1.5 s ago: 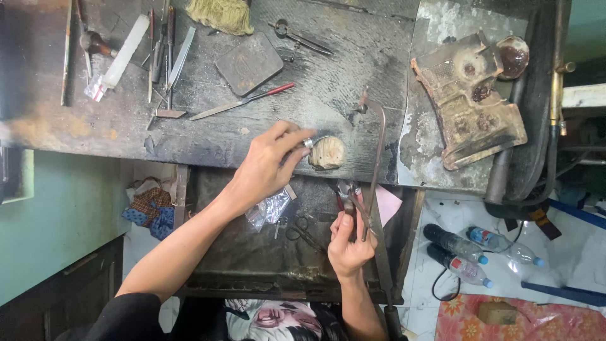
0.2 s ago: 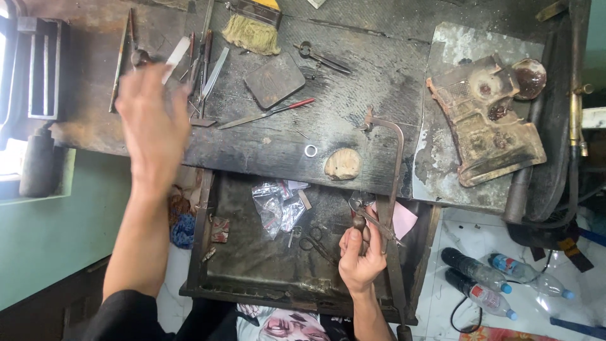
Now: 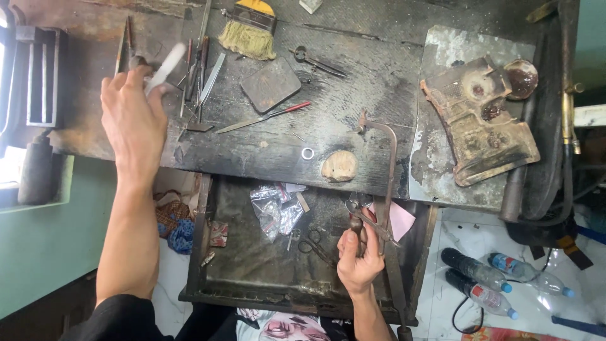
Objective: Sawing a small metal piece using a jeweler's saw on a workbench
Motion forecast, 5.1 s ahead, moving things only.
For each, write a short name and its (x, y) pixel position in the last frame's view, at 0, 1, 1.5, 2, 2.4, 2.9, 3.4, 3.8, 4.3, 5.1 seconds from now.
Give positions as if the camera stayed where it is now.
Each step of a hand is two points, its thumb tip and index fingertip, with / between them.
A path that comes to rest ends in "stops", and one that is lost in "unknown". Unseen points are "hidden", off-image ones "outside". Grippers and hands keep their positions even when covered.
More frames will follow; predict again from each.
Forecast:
jeweler's saw: (386, 185) (326, 194) (363, 186) (358, 176) (353, 173) (343, 169) (332, 169) (332, 167) (331, 168) (336, 181)
small silver ring: (308, 153) (308, 153) (308, 153) (325, 156) stops
white wax candle: (165, 69) (230, 100) (182, 84) stops
left hand: (161, 84)/(148, 70) (222, 132)/(219, 112) (269, 147)/(268, 125) (326, 162)/(323, 155) (326, 160)/(324, 156) (324, 159)/(322, 158) (321, 158)/(320, 160) (318, 158)/(318, 161) stops
right hand: (352, 234)/(360, 217) (323, 246)/(330, 232) (341, 239)/(351, 216) (337, 233)/(355, 208) (339, 228)/(349, 210) (339, 222)/(346, 208) (332, 219)/(340, 209) (335, 220)/(339, 208) (335, 224)/(339, 207) (339, 238)/(342, 219)

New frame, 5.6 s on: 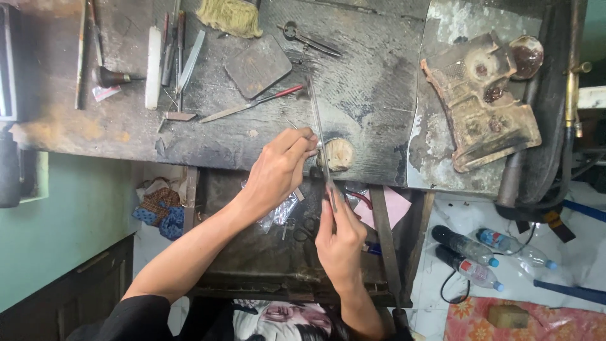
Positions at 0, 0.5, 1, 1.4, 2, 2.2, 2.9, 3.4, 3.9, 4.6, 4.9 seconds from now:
jeweler's saw: (322, 150) (329, 155) (322, 151) (323, 153) (321, 144) (328, 169) (324, 161) (324, 160) (322, 152) (327, 164) (333, 154)
right hand: (325, 205)/(330, 186) (333, 213)/(339, 197) (328, 207)/(335, 191) (328, 211)/(332, 196) (327, 199)/(330, 184) (336, 229)/(338, 213) (332, 220)/(335, 202) (331, 219)/(335, 203) (331, 209)/(334, 193) (333, 224)/(336, 207) (337, 212)/(344, 197)

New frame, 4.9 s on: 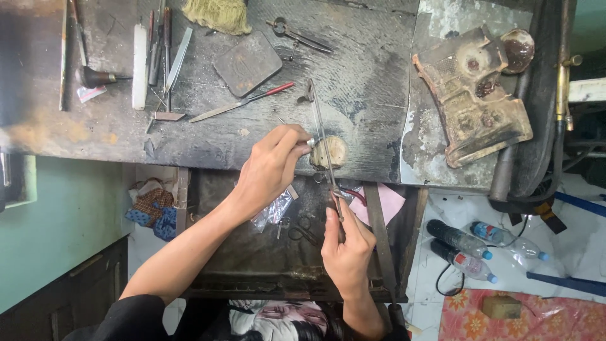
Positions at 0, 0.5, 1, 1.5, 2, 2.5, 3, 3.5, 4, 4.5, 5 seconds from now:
jeweler's saw: (326, 153) (315, 152) (316, 153) (318, 154) (316, 155) (316, 154) (319, 165) (320, 163) (320, 154) stops
right hand: (331, 213)/(338, 197) (323, 206)/(329, 191) (324, 206)/(328, 187) (325, 215)/(330, 196) (327, 214)/(330, 196) (324, 208)/(328, 188) (328, 223)/(332, 205) (327, 222)/(336, 209) (328, 215)/(334, 197) (323, 214)/(329, 197) (325, 214)/(329, 199)

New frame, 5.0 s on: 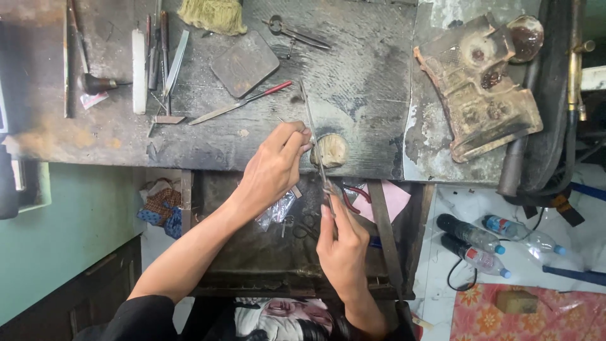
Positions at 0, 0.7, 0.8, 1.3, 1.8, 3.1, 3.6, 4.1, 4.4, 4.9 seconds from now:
jeweler's saw: (317, 152) (321, 159) (321, 160) (318, 164) (314, 154) (315, 149) (317, 151) (313, 148) (319, 159) (312, 139)
right hand: (326, 212)/(330, 197) (328, 221)/(335, 204) (329, 222)/(335, 204) (326, 226)/(334, 210) (326, 212)/(328, 193) (326, 204)/(332, 190) (329, 211)/(331, 195) (325, 202)/(329, 188) (328, 219)/(336, 206) (322, 190)/(320, 177)

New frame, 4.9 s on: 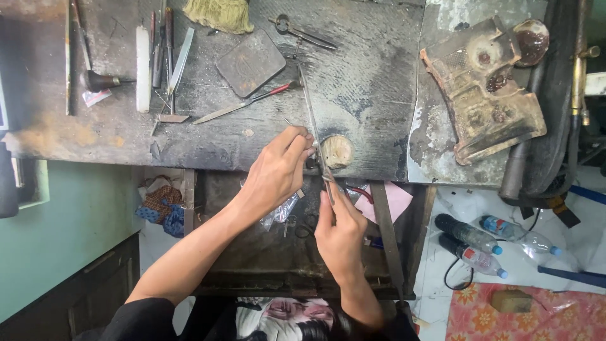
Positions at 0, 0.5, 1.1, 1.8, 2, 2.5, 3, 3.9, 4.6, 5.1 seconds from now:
jeweler's saw: (317, 142) (325, 170) (321, 161) (324, 158) (322, 155) (318, 151) (316, 144) (328, 170) (365, 171) (371, 165)
small silver ring: (314, 145) (314, 144) (314, 145) (317, 145) (316, 143) (314, 144) (315, 144) (315, 145) (313, 145) (302, 141)
left hand: (313, 148)/(309, 148) (307, 148)/(304, 150) (306, 148)/(306, 152) (310, 148)/(309, 150) (312, 148)/(310, 145) (309, 149)/(307, 152) (313, 149)/(310, 150) (309, 148)/(304, 154) (313, 155)/(311, 136) (300, 158)/(304, 135)
right hand: (326, 193)/(325, 180) (335, 232)/(337, 215) (330, 217)/(332, 197) (333, 217)/(336, 201) (331, 210)/(332, 192) (327, 207)/(331, 190) (328, 196)/(326, 182) (338, 230)/(336, 221) (358, 229)/(361, 214) (363, 226)/(366, 207)

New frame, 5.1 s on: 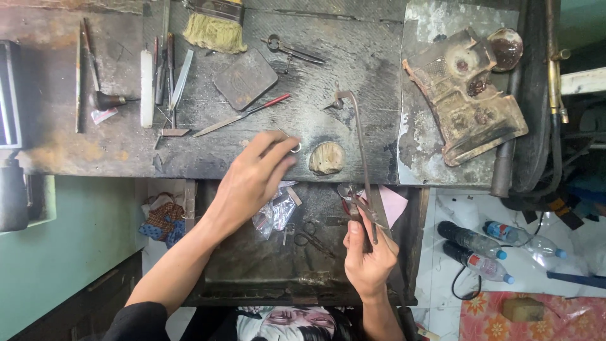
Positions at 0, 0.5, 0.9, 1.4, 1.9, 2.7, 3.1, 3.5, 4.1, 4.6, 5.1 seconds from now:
jeweler's saw: (362, 167) (373, 162) (340, 166) (311, 180) (334, 167) (338, 166) (323, 162) (321, 160) (314, 157) (313, 159) (312, 152)
small silver ring: (295, 147) (293, 146) (293, 146) (293, 146) (293, 146) (308, 149) stops
white wax candle: (147, 89) (147, 89) (160, 90) (280, 189) (198, 92) stops
left hand: (293, 161)/(296, 139) (170, 112)/(141, 99) (167, 125)/(156, 106) (268, 210)/(281, 197) (197, 118)/(187, 100) (308, 156)/(308, 144) (305, 150)/(309, 149) (303, 151)/(304, 152) stops
right hand: (357, 225)/(359, 207) (337, 239)/(356, 204) (326, 237)/(338, 203) (313, 243)/(320, 213) (327, 239)/(336, 208) (333, 221)/(341, 200) (328, 217)/(333, 204) (325, 215)/(331, 204) (321, 214)/(327, 199) (323, 215)/(328, 200) (322, 210)/(327, 196)

